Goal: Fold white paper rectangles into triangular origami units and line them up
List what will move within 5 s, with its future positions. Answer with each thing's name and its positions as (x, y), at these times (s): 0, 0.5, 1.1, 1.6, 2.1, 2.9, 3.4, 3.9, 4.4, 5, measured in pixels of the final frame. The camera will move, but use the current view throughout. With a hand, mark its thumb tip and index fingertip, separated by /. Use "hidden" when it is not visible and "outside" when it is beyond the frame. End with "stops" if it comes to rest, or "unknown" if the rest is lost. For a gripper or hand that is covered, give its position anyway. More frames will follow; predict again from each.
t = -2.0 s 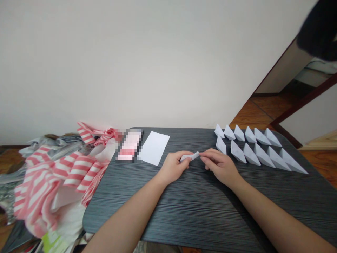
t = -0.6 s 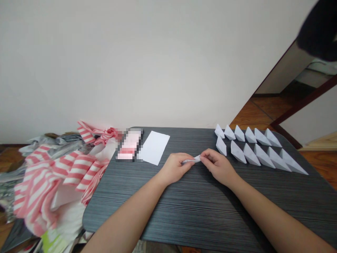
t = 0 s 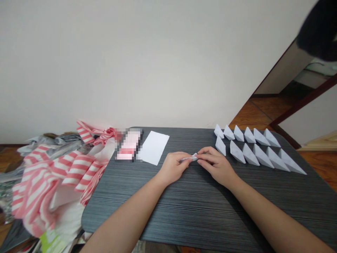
folded white origami paper: (190, 158) (193, 159) (191, 160) (191, 161) (190, 161) (189, 164) (187, 166) (188, 165) (187, 162) (194, 177)
left hand: (192, 159)/(196, 161) (194, 161)/(201, 162) (193, 161)/(195, 159) (194, 162)/(194, 157) (192, 159)/(194, 162) (194, 161)/(195, 164) (194, 162)/(195, 165) (192, 163)/(194, 166) (179, 146)/(190, 154) (194, 167)/(197, 165)
right hand: (201, 161)/(195, 158) (201, 159)/(196, 161) (200, 160)/(198, 158) (199, 161)/(200, 167) (201, 161)/(199, 167) (201, 163)/(196, 164) (201, 166)/(196, 169) (196, 165)/(197, 170) (201, 160)/(202, 166) (197, 163)/(199, 169)

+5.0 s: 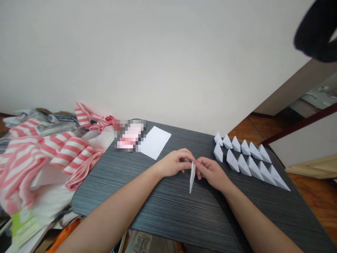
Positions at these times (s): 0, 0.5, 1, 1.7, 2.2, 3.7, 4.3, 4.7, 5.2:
folded white origami paper: (192, 176) (195, 155) (189, 162) (187, 162) (183, 171) (192, 155) (197, 152) (197, 154) (196, 156)
left hand: (195, 166)/(197, 165) (188, 156)/(189, 158) (193, 160)/(193, 161) (192, 160)/(192, 159) (195, 163)/(193, 166) (191, 155)/(193, 159) (191, 154)/(192, 156) (193, 156)/(194, 161) (192, 157)/(195, 161)
right hand: (196, 164)/(197, 170) (206, 157)/(198, 160) (200, 162)/(197, 158) (202, 163)/(198, 163) (200, 167)/(194, 166) (205, 158)/(204, 166) stops

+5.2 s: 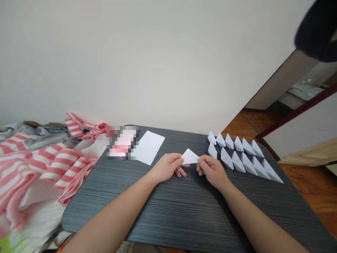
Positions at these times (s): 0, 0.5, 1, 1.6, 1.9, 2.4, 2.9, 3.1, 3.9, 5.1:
folded white origami paper: (190, 157) (189, 164) (190, 164) (189, 163) (191, 164) (192, 166) (189, 164) (188, 167) (186, 168) (188, 164)
left hand: (185, 159)/(189, 163) (187, 164)/(188, 153) (190, 169)/(192, 160) (192, 169)/(191, 160) (190, 167)/(190, 156) (195, 179)/(193, 162) (185, 166)/(189, 154) (189, 167)/(191, 157) (183, 165)/(187, 160) (189, 162)/(188, 165)
right hand: (199, 159)/(199, 168) (198, 163)/(200, 172) (192, 167)/(190, 165) (193, 166)/(190, 159) (195, 165)/(191, 156) (191, 169)/(186, 158) (195, 165)/(188, 158) (193, 166)/(187, 157) (191, 168)/(187, 157) (193, 163)/(194, 172)

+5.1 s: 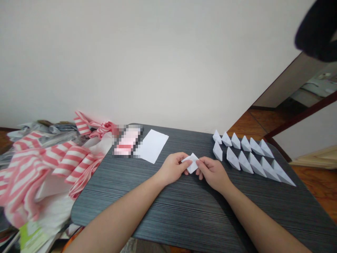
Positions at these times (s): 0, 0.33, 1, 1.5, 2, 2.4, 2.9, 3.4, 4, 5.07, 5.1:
folded white origami paper: (192, 163) (192, 162) (194, 168) (196, 169) (191, 160) (191, 160) (193, 161) (193, 161) (191, 165) stops
left hand: (193, 161)/(192, 164) (194, 166)/(194, 169) (195, 171)/(195, 175) (195, 172)/(195, 175) (194, 165)/(193, 167) (194, 163)/(193, 166) (191, 158)/(193, 169) (191, 157)/(193, 167) (191, 158)/(193, 168) (189, 157)/(191, 162) (189, 157)/(190, 163)
right hand: (197, 162)/(198, 171) (199, 161)/(197, 169) (199, 163)/(198, 167) (200, 161)/(198, 168) (197, 161)/(194, 165) (198, 161)/(197, 171) (199, 161)/(201, 174) (199, 161)/(201, 173) (198, 163)/(202, 176) (198, 167)/(193, 162) (198, 168)/(193, 163)

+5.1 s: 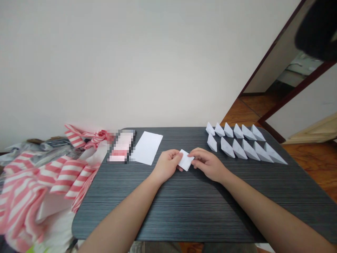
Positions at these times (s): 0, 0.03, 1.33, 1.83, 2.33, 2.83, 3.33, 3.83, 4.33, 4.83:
folded white origami paper: (185, 160) (185, 160) (186, 160) (186, 160) (185, 162) (185, 160) (185, 158) (185, 156) (191, 165) (187, 164)
left hand: (184, 154)/(186, 159) (184, 154)/(186, 159) (185, 156)/(187, 159) (185, 156)/(187, 158) (187, 160)/(187, 164) (186, 157)/(187, 161) (182, 153)/(185, 157) (180, 151)/(183, 154) (184, 154)/(189, 163) (188, 160)/(188, 164)
right hand: (193, 162)/(188, 158) (193, 163)/(188, 159) (192, 157)/(191, 164) (193, 158)/(191, 164) (192, 159)/(191, 165) (191, 158)/(194, 165) (193, 156)/(196, 166) (197, 153)/(190, 152) (195, 157)/(190, 158) (192, 160)/(189, 161)

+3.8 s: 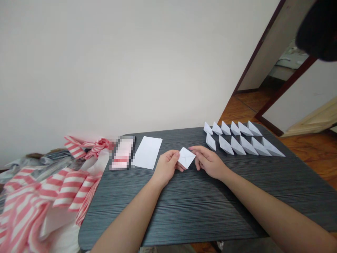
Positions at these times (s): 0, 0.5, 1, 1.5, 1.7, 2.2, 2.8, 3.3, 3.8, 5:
folded white origami paper: (186, 157) (192, 165) (188, 164) (184, 162) (185, 160) (186, 158) stops
left hand: (180, 153)/(183, 155) (184, 156)/(190, 163) (188, 161)/(189, 164) (186, 157)/(185, 161) (185, 156)/(187, 160) (185, 156)/(190, 161) (188, 161)/(191, 162) stops
right hand: (197, 153)/(190, 153) (195, 157)/(190, 159) (192, 161)/(189, 161) (191, 164)/(186, 164) (192, 162)/(188, 163) (193, 159)/(194, 165) (193, 156)/(194, 160) (194, 156)/(195, 160) (193, 157)/(192, 154) (192, 160)/(195, 167)

